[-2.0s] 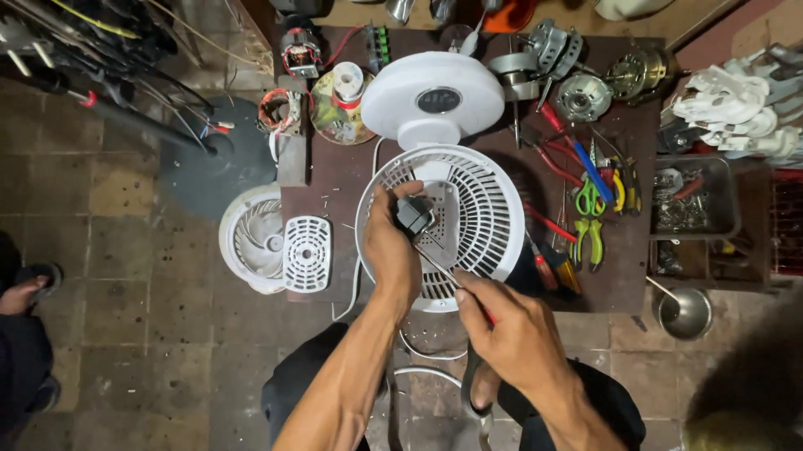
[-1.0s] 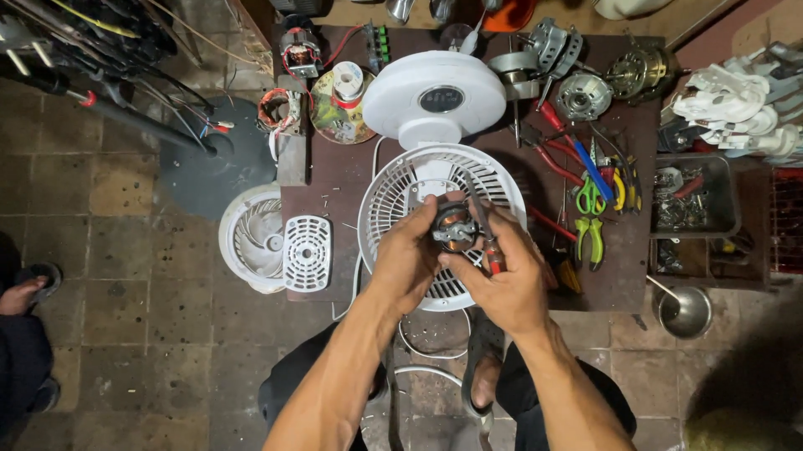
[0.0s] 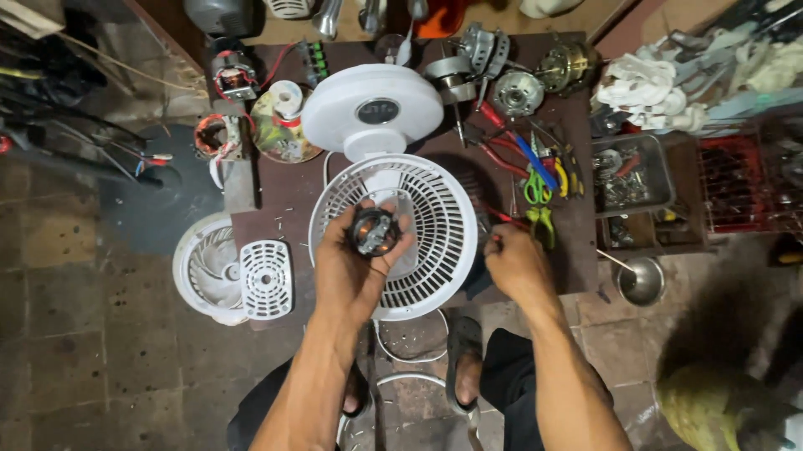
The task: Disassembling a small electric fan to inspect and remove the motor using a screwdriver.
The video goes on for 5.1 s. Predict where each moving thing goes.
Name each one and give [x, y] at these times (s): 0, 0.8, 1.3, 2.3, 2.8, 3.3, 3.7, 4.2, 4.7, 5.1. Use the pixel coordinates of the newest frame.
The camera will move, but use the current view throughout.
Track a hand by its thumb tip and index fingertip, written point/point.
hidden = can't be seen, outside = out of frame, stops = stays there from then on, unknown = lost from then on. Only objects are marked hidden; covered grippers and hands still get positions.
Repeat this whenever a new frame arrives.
small black fan motor with copper coils: [373, 232] [367, 231] [360, 240] [349, 238] [355, 238] [346, 247] [350, 251] [371, 252] [371, 248] [365, 247]
long dark-shafted screwdriver with red handle: [487, 229] [469, 276] stops
short silver-shafted screwdriver with red handle: [501, 256] [501, 256] [501, 256] [503, 253] [555, 211] [405, 313] [394, 308] [399, 285] [395, 284] [387, 283]
left hand: [352, 209]/[376, 203] [343, 207]/[365, 203] [347, 213]/[368, 208] [329, 210]/[357, 210] [338, 214]/[354, 211] [318, 229]/[341, 224] [319, 231]/[349, 229] [350, 226]/[371, 232] [350, 229]/[371, 229] [344, 228]/[362, 227]
right hand: [490, 240]/[490, 233] [563, 217]/[565, 214] [564, 223]/[568, 222] [511, 255]/[517, 252] [550, 227]/[547, 218] [401, 321]/[390, 297] [396, 320]/[384, 296] [400, 305]/[382, 290] [391, 307]/[382, 290] [385, 308]/[375, 292]

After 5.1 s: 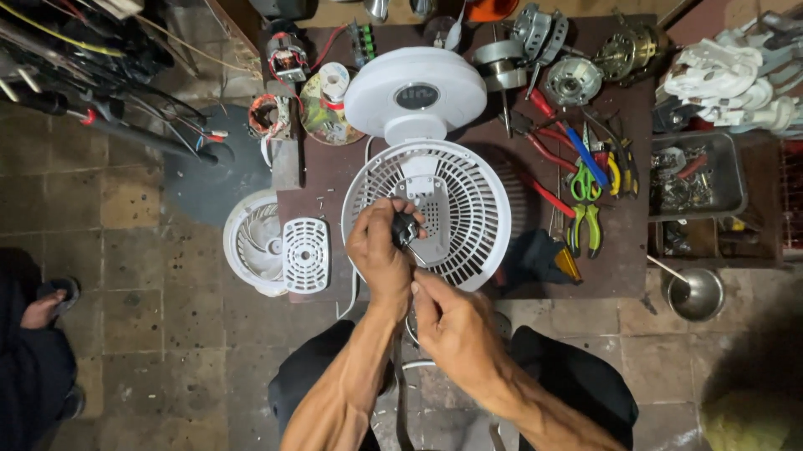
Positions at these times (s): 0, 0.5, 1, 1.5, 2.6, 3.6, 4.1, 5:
small black fan motor with copper coils: [404, 229] [407, 229] [409, 222] [404, 222] [418, 220] [417, 218] [401, 209] [423, 216]
long dark-shafted screwdriver with red handle: [501, 274] hidden hidden hidden hidden hidden hidden [490, 250]
short silver-shafted screwdriver with red handle: [423, 267] [433, 257] [481, 264] [463, 257] [463, 252] [524, 231] [522, 202] [503, 194]
left hand: [385, 209]/[403, 210] [364, 206]/[415, 203] [358, 206]/[414, 196] [357, 209]/[407, 196] [368, 201]/[418, 192] [368, 197]/[417, 190] [354, 200]/[393, 188] [434, 240]/[414, 167]
right hand: [420, 290]/[411, 275] [448, 284]/[425, 258] [458, 266]/[480, 254] [465, 267]/[470, 250] [470, 252]/[463, 250] [511, 222]/[524, 215] [523, 209]/[518, 204] [480, 246]/[470, 249]

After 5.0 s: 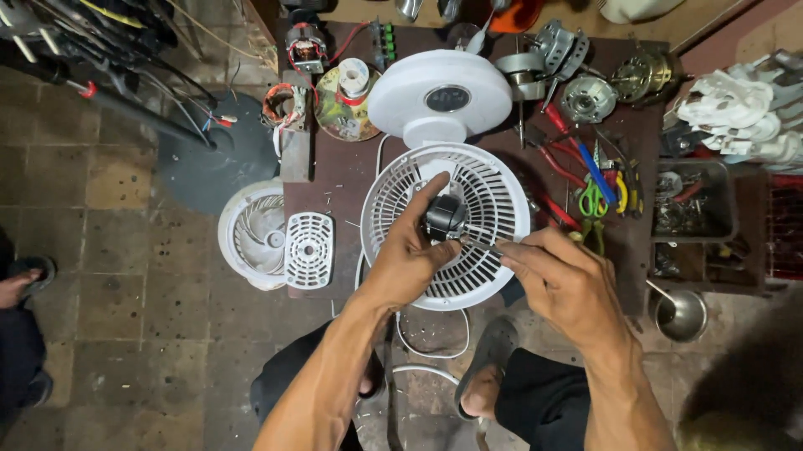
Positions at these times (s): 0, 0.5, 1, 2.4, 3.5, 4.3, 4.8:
small black fan motor with copper coils: [445, 217] [447, 216] [446, 216] [453, 221] [453, 223] [464, 226] [461, 226]
long dark-shafted screwdriver with red handle: [514, 256] [515, 257] [516, 256] [535, 253] [533, 263] [536, 253] [540, 260]
left hand: [455, 242]/[440, 166] [458, 245]/[453, 180] [460, 246]/[454, 181] [460, 248]/[457, 183] [458, 249]/[452, 182] [463, 256]/[457, 192] [457, 261]/[460, 189]
right hand: [504, 251]/[493, 253] [500, 250]/[489, 253] [501, 252]/[488, 252] [496, 252]/[496, 246] [490, 256]/[501, 247] [522, 255]/[510, 252] [511, 257]/[506, 256]

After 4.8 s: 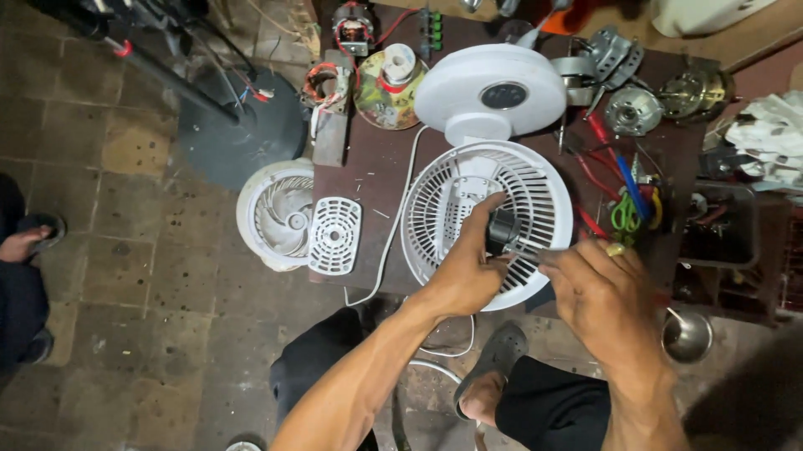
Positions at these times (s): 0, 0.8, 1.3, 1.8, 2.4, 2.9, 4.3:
small black fan motor with copper coils: [503, 231] [509, 240] [501, 231] [502, 232] [515, 244] [501, 234] [504, 240]
long dark-shafted screwdriver with red handle: [583, 273] [578, 283] [573, 292] [571, 295] [582, 284] [575, 288] [602, 283]
left hand: [496, 266]/[505, 194] [520, 280]/[512, 203] [511, 278]/[503, 197] [511, 271]/[503, 196] [519, 241]/[518, 215] [504, 227]/[503, 208] [519, 228]/[509, 204]
right hand: [552, 268]/[547, 266] [528, 262]/[525, 269] [519, 265]/[514, 267] [528, 270]/[522, 277] [531, 266]/[532, 269] [529, 262]/[522, 264] [542, 262]/[549, 261]

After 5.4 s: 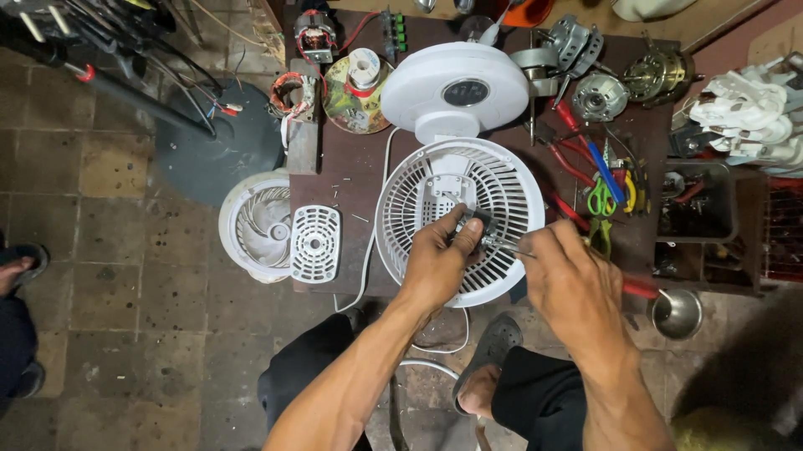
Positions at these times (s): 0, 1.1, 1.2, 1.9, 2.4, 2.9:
small black fan motor with copper coils: [474, 232] [485, 237] [485, 239] [483, 236] [458, 224] [447, 213]
long dark-shafted screwdriver with red handle: [577, 269] [566, 275] [566, 276] [560, 277] [612, 272] [632, 249]
left hand: [479, 215]/[467, 203] [491, 225]/[477, 214] [488, 226]/[473, 215] [493, 225]/[477, 215] [458, 204]/[464, 207] [430, 198]/[451, 200]
right hand: [521, 253]/[527, 248] [515, 256]/[519, 255] [513, 259]/[519, 257] [514, 259]/[511, 255] [550, 241]/[556, 235] [609, 224]/[603, 217]

